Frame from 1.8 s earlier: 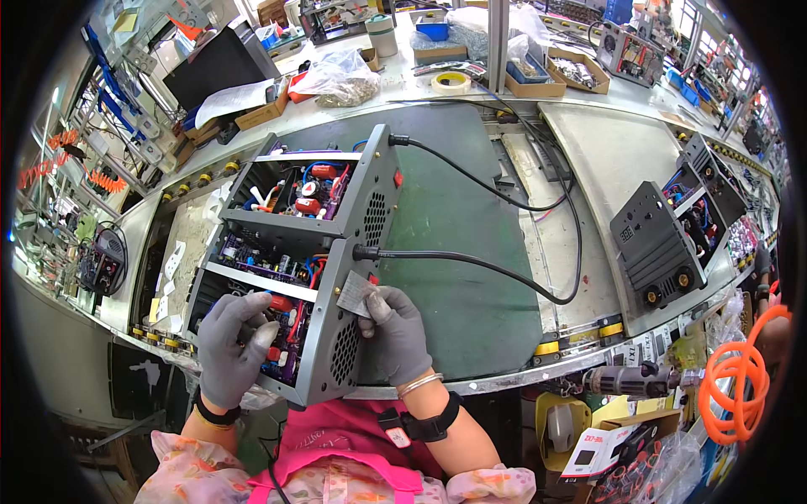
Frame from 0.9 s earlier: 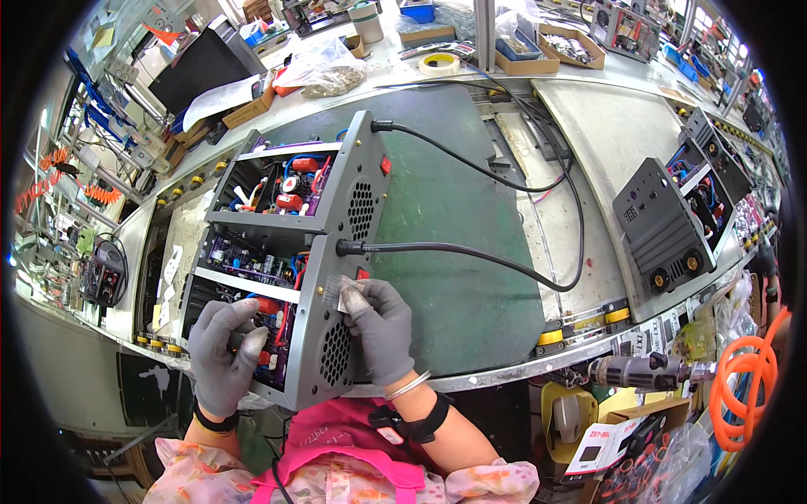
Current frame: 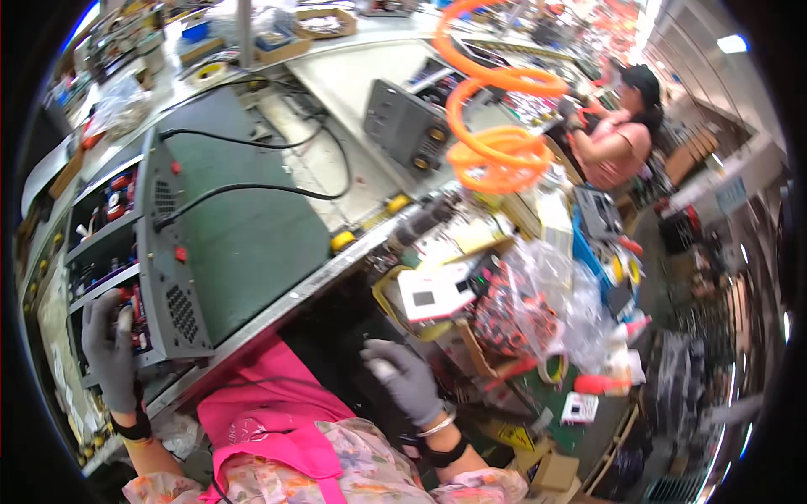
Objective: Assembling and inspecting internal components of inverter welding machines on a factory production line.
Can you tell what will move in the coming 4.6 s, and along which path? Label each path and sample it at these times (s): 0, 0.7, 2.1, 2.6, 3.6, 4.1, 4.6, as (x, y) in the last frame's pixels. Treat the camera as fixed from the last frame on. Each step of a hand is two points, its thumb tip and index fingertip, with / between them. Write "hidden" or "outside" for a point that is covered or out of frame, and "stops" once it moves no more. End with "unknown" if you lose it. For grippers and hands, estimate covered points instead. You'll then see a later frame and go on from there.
silver rating label: hidden (541, 415) (241, 333) (245, 239) (167, 172) stops
left hand: (122, 313)/(119, 293) (124, 312)/(121, 292) (237, 365)/(241, 346) (110, 340)/(86, 320) (99, 332)/(81, 320) stops
right hand: (378, 364)/(375, 343) (550, 424)/(533, 414) (263, 343)/(256, 328) (255, 243)/(253, 245) (175, 173)/(175, 176) (173, 173)/(172, 178) (167, 177)/(170, 181)

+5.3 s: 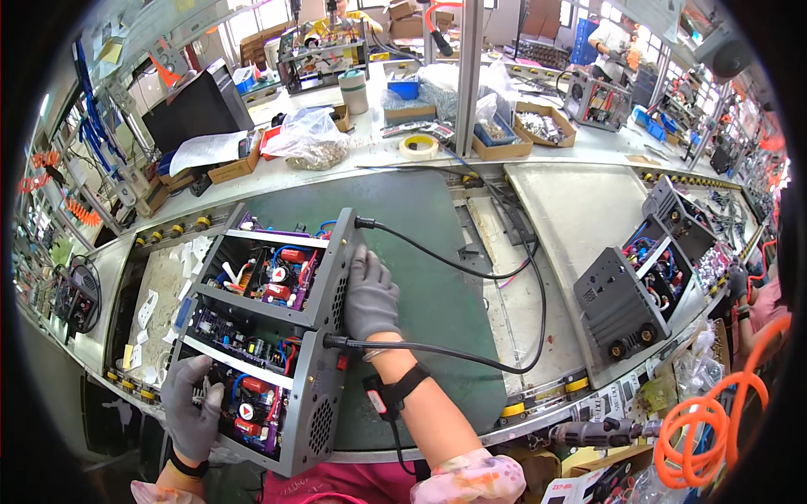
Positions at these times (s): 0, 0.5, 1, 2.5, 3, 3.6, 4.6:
sticker backing strip: hidden hidden hidden hidden (339, 492) outside (426, 500)
left hand: (220, 389)/(205, 364) (270, 447)/(259, 411) outside outside outside outside/(436, 496) outside/(428, 488)
right hand: (359, 283)/(367, 244) (386, 372)/(395, 345) outside unknown

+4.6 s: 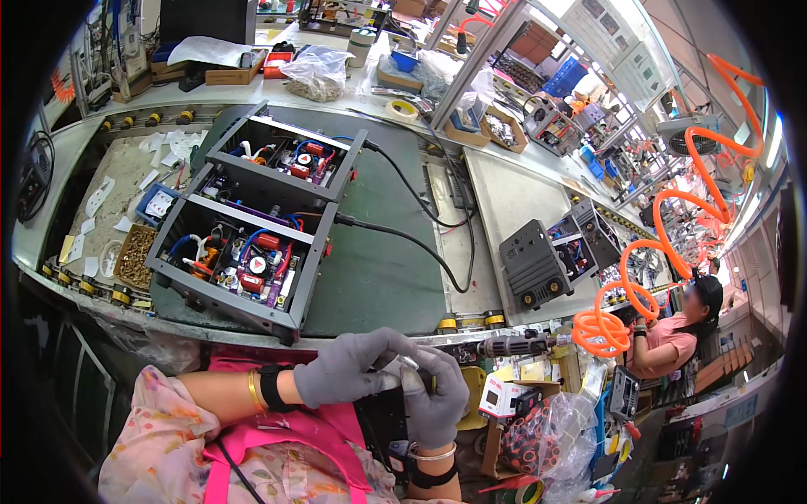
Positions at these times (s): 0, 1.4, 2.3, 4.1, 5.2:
open grey inverter welding machine: (243, 252) (243, 252) (243, 252) (236, 278) (232, 279)
sticker backing strip: (406, 365) (400, 369) (606, 387) hidden hidden
left hand: (394, 377)/(410, 350) (400, 369)/(408, 360) (369, 407)/(386, 332) (244, 321)/(221, 309) (235, 315)/(217, 306)
right hand: (405, 371)/(418, 352) (420, 403)/(426, 400) (653, 403)/(677, 404) (334, 266)/(327, 259) (313, 260)/(313, 256)

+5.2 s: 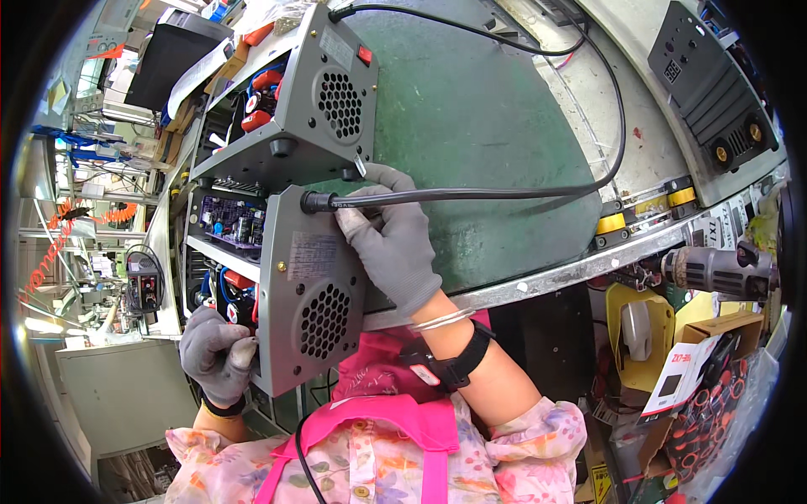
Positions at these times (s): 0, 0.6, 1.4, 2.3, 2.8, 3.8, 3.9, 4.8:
open grey inverter welding machine: (275, 280) (279, 278) (283, 291) (284, 296) (279, 276) (287, 291) (270, 299) (351, 250)
small white sticker: (361, 165) (400, 82) (352, 45) hidden hidden hidden hidden hidden
left hand: (257, 340)/(239, 338) (248, 329)/(235, 327) (221, 311)/(216, 310) (223, 315)/(215, 311) (236, 308)/(226, 295) (239, 317)/(248, 286) (247, 330)/(249, 296) (227, 264)/(219, 228)
right hand: (343, 212)/(346, 204) (405, 86)/(422, 61) (358, 42)/(363, 30) (357, 52)/(373, 31) (394, 101)/(408, 75) (278, 287)/(279, 255) (257, 365)/(206, 306) (488, 346)/(472, 302)

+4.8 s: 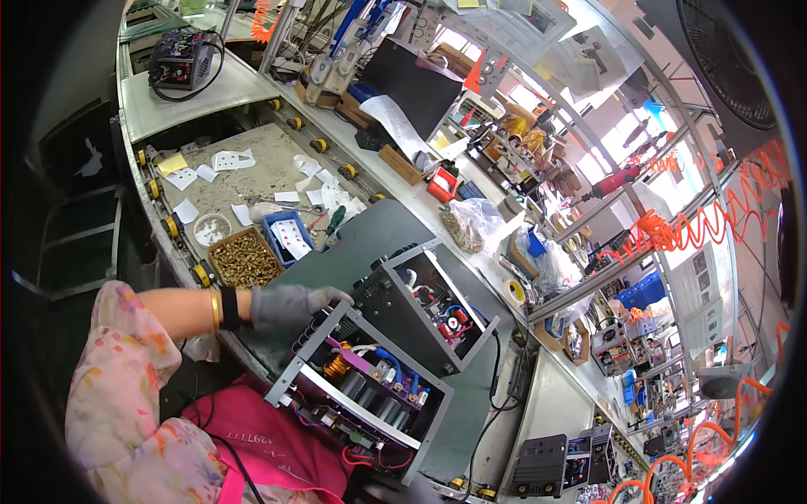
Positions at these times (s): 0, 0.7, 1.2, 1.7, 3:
open grey inverter welding machine: (363, 393) (355, 378) stops
left hand: (330, 324)/(351, 300) (398, 279)/(392, 287) (407, 222)/(410, 247) (311, 200)/(308, 184) (155, 150)/(145, 134)
right hand: (374, 489)/(382, 465) (488, 320)/(497, 311) (463, 361)/(495, 332) (459, 391)/(468, 375) (458, 435)/(479, 429)

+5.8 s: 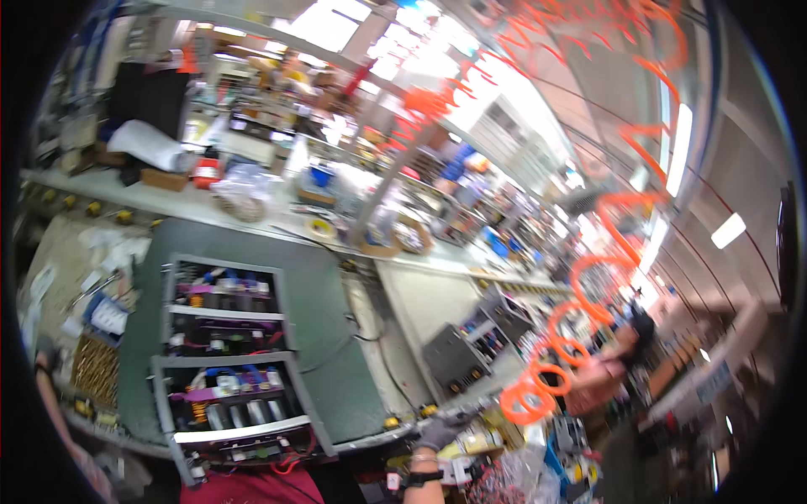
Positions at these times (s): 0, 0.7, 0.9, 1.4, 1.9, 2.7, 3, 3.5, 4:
pneumatic screwdriver with orange coiled hose: (456, 420) hidden hidden hidden hidden (212, 401) (197, 399) (183, 400) (162, 384)
left hand: (58, 355)/(55, 354) (103, 343)/(108, 342) (155, 368)/(168, 366) (146, 368)/(170, 381) (151, 376)/(185, 404) (208, 447)/(189, 414) (205, 444)/(188, 411) (204, 441)/(188, 411) (206, 442)/(191, 403)
right hand: (456, 412)/(471, 415) (455, 390)/(457, 355) (382, 396)/(382, 354) (195, 432)/(178, 360) (244, 450)/(235, 396) (183, 417)/(188, 303) (175, 421)/(166, 319) (168, 432)/(156, 325) (145, 425)/(137, 333)

